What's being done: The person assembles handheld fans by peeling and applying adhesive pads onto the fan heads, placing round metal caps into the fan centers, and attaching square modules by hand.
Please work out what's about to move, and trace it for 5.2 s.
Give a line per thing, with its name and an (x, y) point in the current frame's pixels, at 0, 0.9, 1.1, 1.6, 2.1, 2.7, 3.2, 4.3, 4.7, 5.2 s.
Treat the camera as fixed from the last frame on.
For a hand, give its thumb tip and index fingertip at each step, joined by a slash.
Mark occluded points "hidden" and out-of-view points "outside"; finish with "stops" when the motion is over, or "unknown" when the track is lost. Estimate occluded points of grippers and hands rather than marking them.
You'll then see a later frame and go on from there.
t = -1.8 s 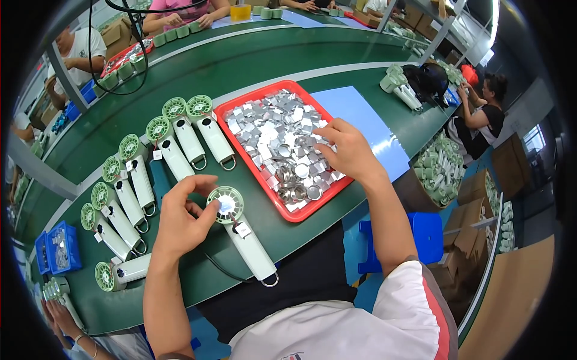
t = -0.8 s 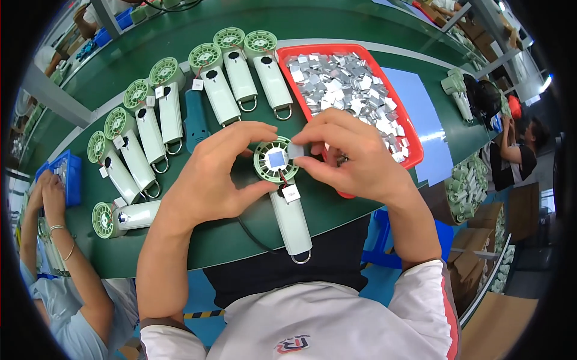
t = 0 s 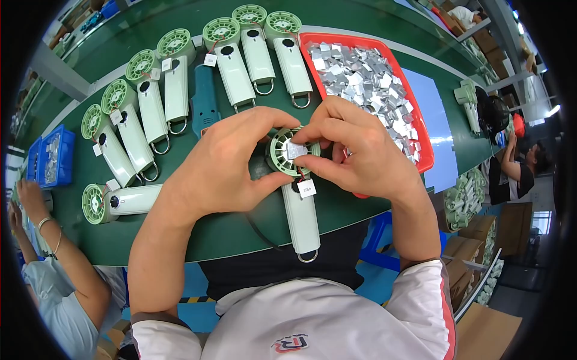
square silver metal plate: (296, 149) (293, 148) (292, 146) (293, 146) (288, 146) (279, 148) (284, 146) (266, 145) stops
left hand: (284, 176)/(294, 126) (285, 173)/(290, 129) (284, 172)/(285, 130) (281, 173)/(281, 145) (276, 173)/(279, 144) (268, 174)/(273, 147) (259, 170)/(260, 142) (254, 172)/(256, 136) (254, 171)/(259, 129) (256, 171)/(261, 129)
right hand: (306, 161)/(301, 140) (305, 158)/(299, 135) (304, 154)/(298, 132) (301, 152)/(295, 134) (301, 141)/(293, 132) (292, 151)/(287, 146) (316, 163)/(315, 154) (423, 192)/(433, 184) stops

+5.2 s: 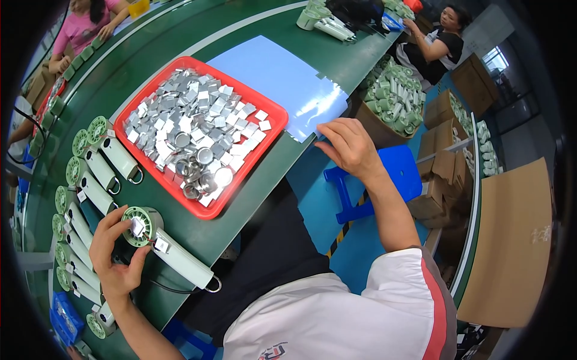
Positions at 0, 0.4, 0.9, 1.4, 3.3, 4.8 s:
small blue adhesive pad: hidden (313, 135) (317, 134) (318, 132) (136, 234) (142, 224)
right hand: (322, 143)/(320, 128) (322, 141)/(319, 129) (324, 139)/(321, 131) (325, 138)/(324, 132) (145, 227)/(126, 229) (146, 218)/(141, 213)

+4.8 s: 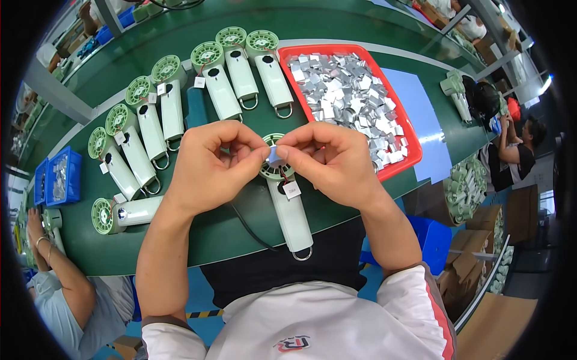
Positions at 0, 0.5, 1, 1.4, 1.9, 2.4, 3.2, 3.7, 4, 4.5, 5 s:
left hand: (261, 153)/(258, 154) (261, 172)/(272, 126) (268, 182)/(278, 129) (268, 179)/(276, 133) (269, 180)/(269, 141) (269, 181)/(269, 142) (270, 180)/(269, 141) (269, 182)/(274, 138) (267, 180)/(259, 154) (267, 179)/(261, 154) (266, 181)/(270, 152)

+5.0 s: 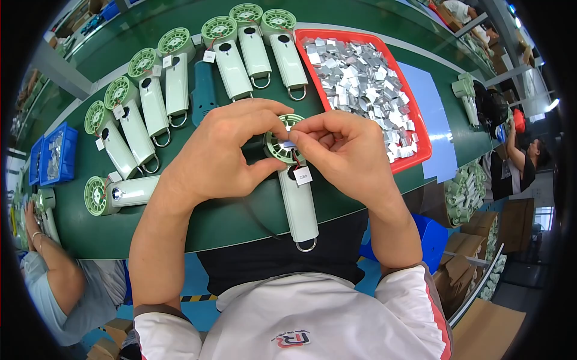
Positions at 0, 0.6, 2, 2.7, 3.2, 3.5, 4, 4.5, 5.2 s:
white square wired module: (303, 175) (303, 175) (303, 175) (299, 171) (294, 143) (301, 150) (290, 175) (310, 156) (294, 139)
left hand: (275, 164)/(281, 134) (275, 165)/(276, 138) (274, 163)/(276, 137) (273, 162)/(276, 135) (275, 161)/(277, 133) (279, 159)/(282, 127) (264, 165)/(279, 116) (277, 163)/(290, 108) (278, 162)/(288, 110)
right hand: (299, 138)/(297, 131) (304, 134)/(305, 126) (318, 169)/(321, 154) (308, 174)/(304, 160) (302, 142)/(298, 135) (310, 150)/(304, 137) (284, 185)/(288, 164) (310, 169)/(308, 145) (304, 137)/(296, 126)

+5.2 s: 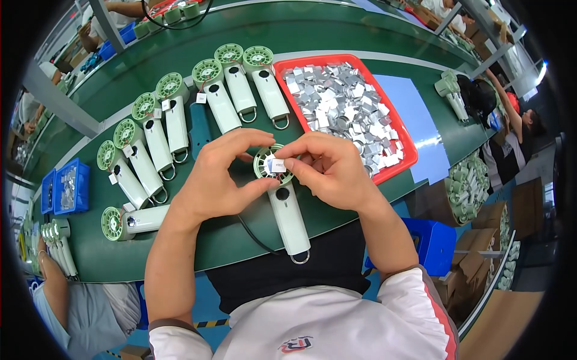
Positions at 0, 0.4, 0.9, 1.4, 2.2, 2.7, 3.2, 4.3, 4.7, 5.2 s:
left hand: (269, 186)/(272, 141) (273, 183)/(274, 141) (268, 180)/(268, 156) (267, 178)/(267, 160) (265, 172)/(263, 158) (265, 172)/(264, 156) (268, 172)/(266, 157) (269, 175)/(272, 158) (270, 173)/(269, 160) (267, 173)/(267, 159)
right hand: (289, 162)/(281, 154) (286, 168)/(279, 161) (286, 162)/(281, 156) (291, 171)/(281, 156) (279, 183)/(287, 171) (276, 182)/(285, 175) (278, 178)/(283, 172) (284, 181)/(290, 177) (290, 179)/(291, 173) (282, 182)/(287, 175)

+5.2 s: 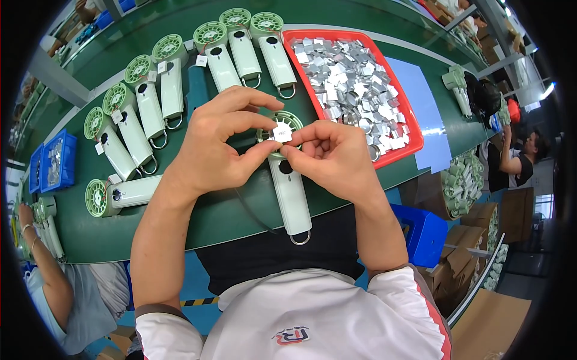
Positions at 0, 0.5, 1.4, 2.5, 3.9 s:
right hand: (284, 154)/(290, 147) (295, 150)/(298, 146) (298, 157)/(293, 147) (309, 138)/(301, 127) (296, 141)/(293, 125)

